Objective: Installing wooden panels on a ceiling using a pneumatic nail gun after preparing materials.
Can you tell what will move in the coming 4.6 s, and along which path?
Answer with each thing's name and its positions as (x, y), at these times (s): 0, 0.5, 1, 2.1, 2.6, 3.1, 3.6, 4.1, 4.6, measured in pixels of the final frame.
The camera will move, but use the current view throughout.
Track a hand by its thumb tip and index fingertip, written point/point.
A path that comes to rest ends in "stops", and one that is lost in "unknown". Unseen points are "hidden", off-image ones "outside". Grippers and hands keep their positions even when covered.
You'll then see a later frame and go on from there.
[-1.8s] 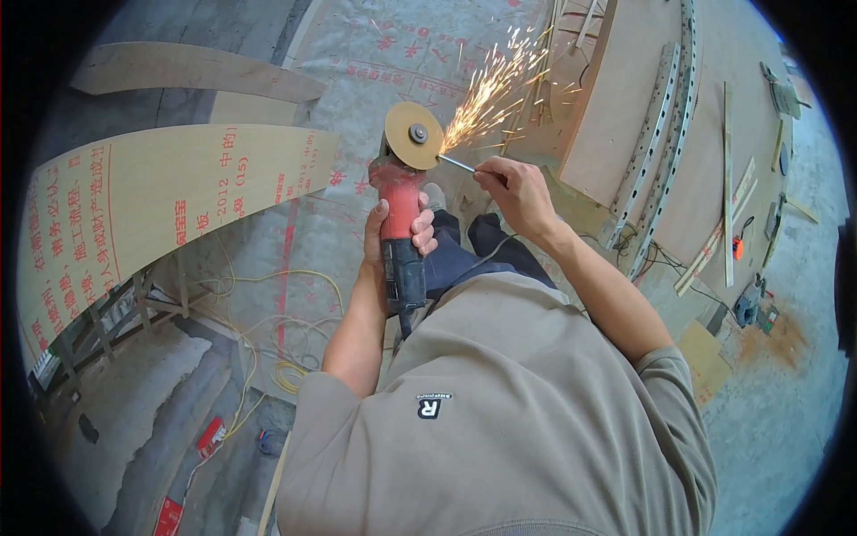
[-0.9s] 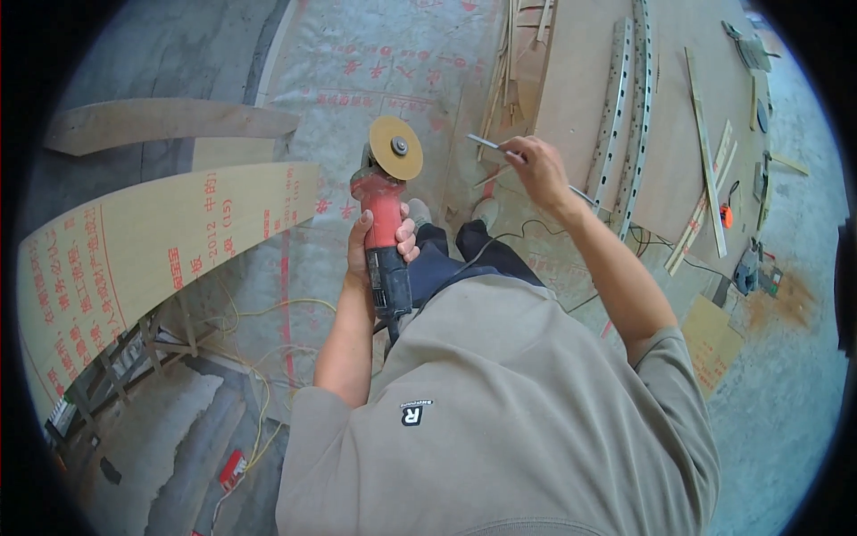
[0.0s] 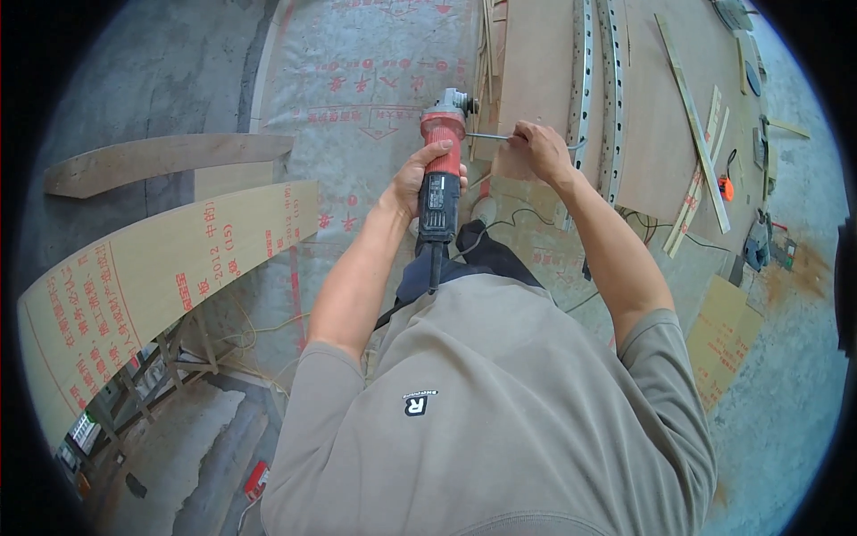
left hand: (445, 140)/(457, 157) (451, 146)/(461, 159) (451, 149)/(460, 161) (455, 159)/(455, 165) (463, 156)/(461, 162) (463, 161)/(460, 166) (464, 164)/(464, 173) (465, 163)/(466, 173) (434, 161)/(443, 168)

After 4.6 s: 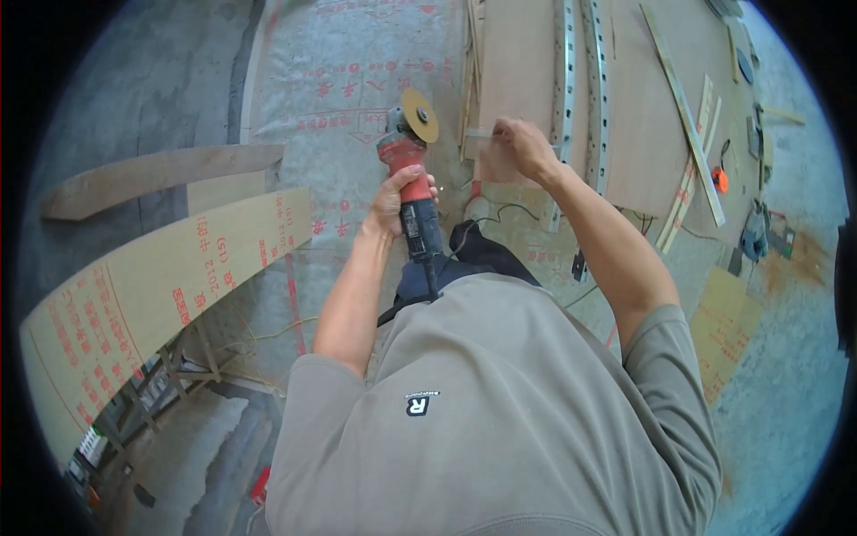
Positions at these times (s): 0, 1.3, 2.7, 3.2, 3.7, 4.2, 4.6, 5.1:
red and black angle grinder: (411, 180) (507, 225) (643, 139) (659, 137) (655, 146) stops
bent metal rod: (512, 138) (513, 99) (513, 99) (513, 99) (513, 99) (513, 99) hidden hidden
orange tape measure: (719, 178) (719, 178) (719, 178) (723, 181) (730, 232) (735, 221) stops
long plywood strip with white edge: (687, 114) (687, 114) (687, 114) (687, 114) (684, 122) (759, 186) (790, 264) (804, 264)
left hand: (414, 166)/(424, 173) (485, 202)/(502, 185) (636, 146)/(620, 127) (637, 162)/(620, 149) (679, 169)/(679, 168) (739, 247)/(737, 241) (769, 301)/(769, 292) (804, 265)/(803, 260)
right hand: (502, 129)/(499, 127) (512, 313)/(498, 309) (709, 195)/(721, 180) (703, 184)/(712, 163) (716, 232)/(725, 215) (717, 287)/(715, 269) (756, 310)/(754, 305) (770, 318)/(768, 314)

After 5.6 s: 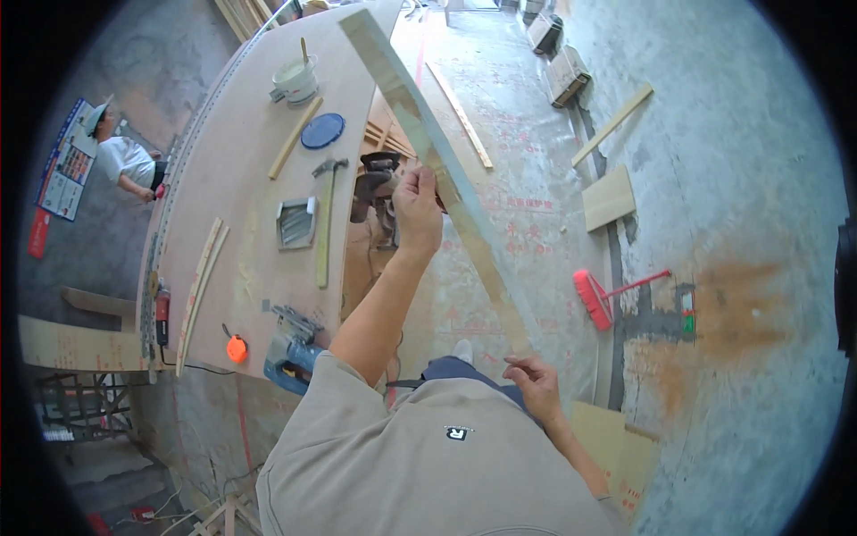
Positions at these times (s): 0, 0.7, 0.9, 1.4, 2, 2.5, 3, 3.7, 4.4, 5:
long plywood strip with white edge: (445, 174) (342, 132) (347, 142) (317, 129) (330, 106) (327, 104) (319, 116) (318, 119) (316, 120) (308, 110)
wooden-handled glue brush: (304, 52) (304, 52) (304, 52) (304, 52) (291, 55) (284, 56) (291, 50) (299, 62) (304, 51) (293, 49)
left hand: (423, 168)/(437, 174) (336, 145)/(322, 150) (359, 140)/(330, 142) (332, 155)/(309, 165) (341, 126)/(331, 130) (331, 107)/(318, 116) (322, 121)/(318, 120) (322, 143)/(319, 139) (320, 146)/(317, 143) (313, 133)/(309, 135)
right hand: (512, 369)/(506, 365) (459, 103)/(446, 113) (421, 84)/(413, 99) (332, 50)/(334, 53) (289, 55)/(289, 58) (287, 57)/(284, 61) (290, 45)/(292, 48) (300, 58)/(304, 59) (304, 48)/(306, 50) (291, 48)/(292, 52)

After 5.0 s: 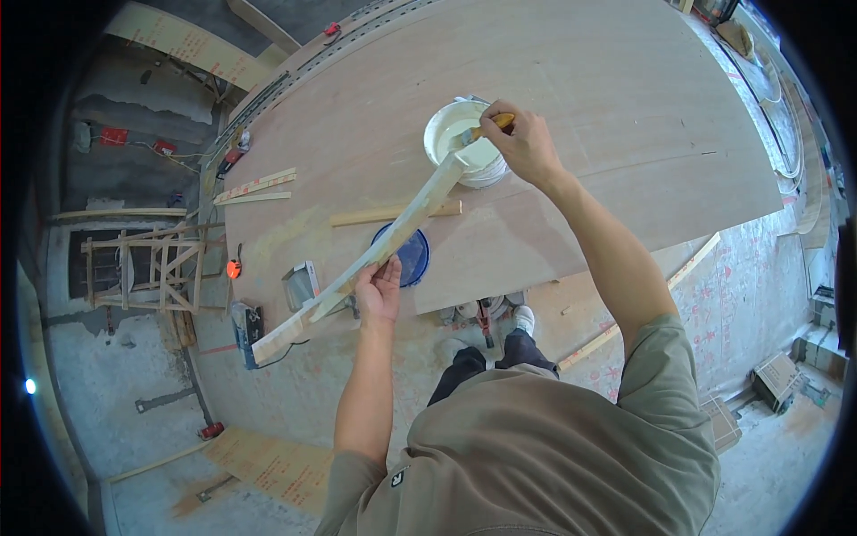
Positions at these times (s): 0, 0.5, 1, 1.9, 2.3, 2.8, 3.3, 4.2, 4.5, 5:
long plywood strip with white edge: (375, 257) (364, 262) (349, 269) (290, 420) (265, 466) (220, 450) (182, 407) (99, 317) (81, 287) (90, 292)
wooden-handled glue brush: (485, 129) (498, 140) (505, 135) (476, 161) (476, 161) (476, 161) hidden hidden hidden hidden
left hand: (374, 264)/(377, 253) (371, 264)/(375, 253) (340, 289)/(342, 276) (293, 427)/(290, 419) (267, 459)/(265, 454) (221, 446)/(221, 441) (183, 401)/(185, 398) unknown
right hand: (488, 120)/(489, 122) (497, 125)/(501, 129) (499, 125)/(509, 130) (373, 406)/(367, 394) (325, 416)/(324, 407) (236, 390)/(234, 383) (275, 237)/(283, 223) (125, 274)/(119, 271) (133, 279)/(134, 270) (148, 284)/(149, 283)

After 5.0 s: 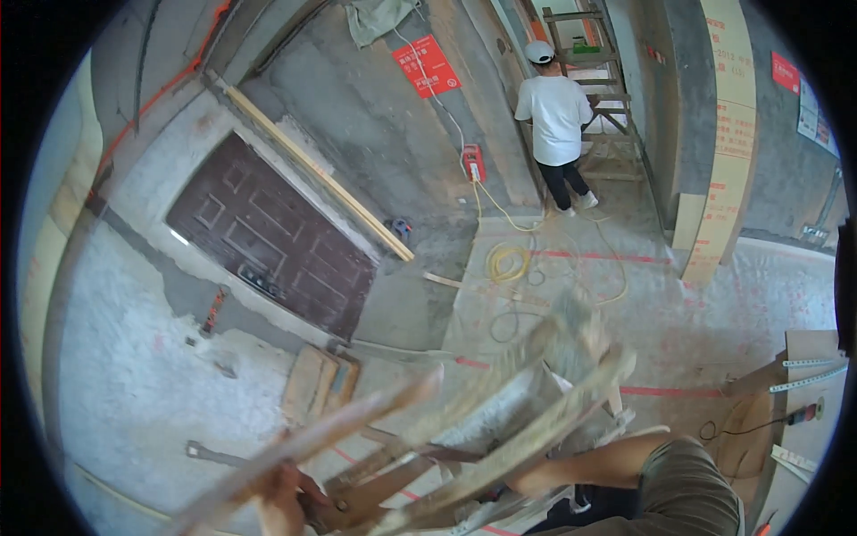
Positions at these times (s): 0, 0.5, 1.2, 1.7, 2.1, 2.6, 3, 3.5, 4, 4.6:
long plywood strip with white edge: (295, 449) (320, 459) (342, 452) (341, 463) (174, 290) (82, 347) (175, 273) (301, 137) (410, 101) (511, 24)
pneumatic nail gun: (517, 468) (519, 472) (669, 299) (551, 326) (539, 360) (537, 357) (590, 297) (759, 334) hidden (771, 485)
left hand: (288, 459)/(282, 434) (326, 467)/(326, 442) (344, 459)/(357, 441) (340, 457)/(343, 448) (201, 270)/(213, 271) (77, 344)/(90, 338) (176, 268)/(190, 261) (297, 138)/(311, 134) (385, 102)/(408, 102) (390, 36)/(422, 40)
right hand: (511, 484)/(507, 478) (513, 481)/(509, 474) (691, 330)/(693, 274) (560, 361)/(549, 336) (550, 375)/(537, 366) (550, 364)/(538, 356) (618, 329)/(610, 299) (752, 343)/(746, 342) unknown

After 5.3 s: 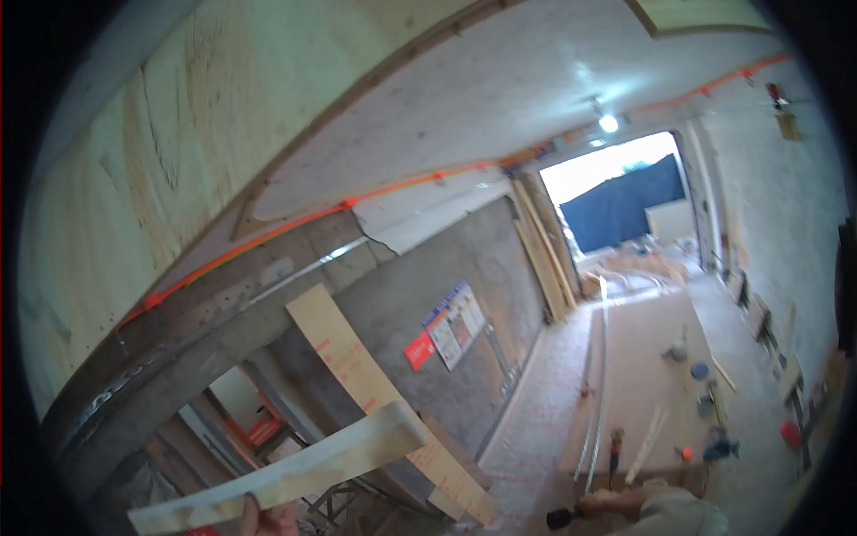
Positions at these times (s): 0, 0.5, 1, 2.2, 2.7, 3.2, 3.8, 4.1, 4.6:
long plywood strip with white edge: (274, 482) (362, 283) (354, 173) (364, 148) (359, 145) (331, 156) (349, 151) stops
pneumatic nail gun: (578, 515) (530, 293) (572, 137) (601, 113) (583, 102) (564, 118) (532, 126) (520, 129) (531, 135)
left hand: (243, 501)/(254, 486) (296, 342)/(309, 325) (272, 224)/(288, 210) (259, 216)/(276, 195) (246, 221)/(275, 217) (239, 237)/(272, 232) outside/(333, 493) (393, 426)/(379, 390) outside/(265, 526)
right hand: (583, 518)/(578, 517) (520, 316)/(525, 312) (521, 125)/(501, 107) (537, 81)/(514, 87) (549, 85)/(515, 64) (568, 68)/(524, 76) (616, 67)/(553, 53) (591, 63)/(554, 77) (605, 72)/(552, 73)

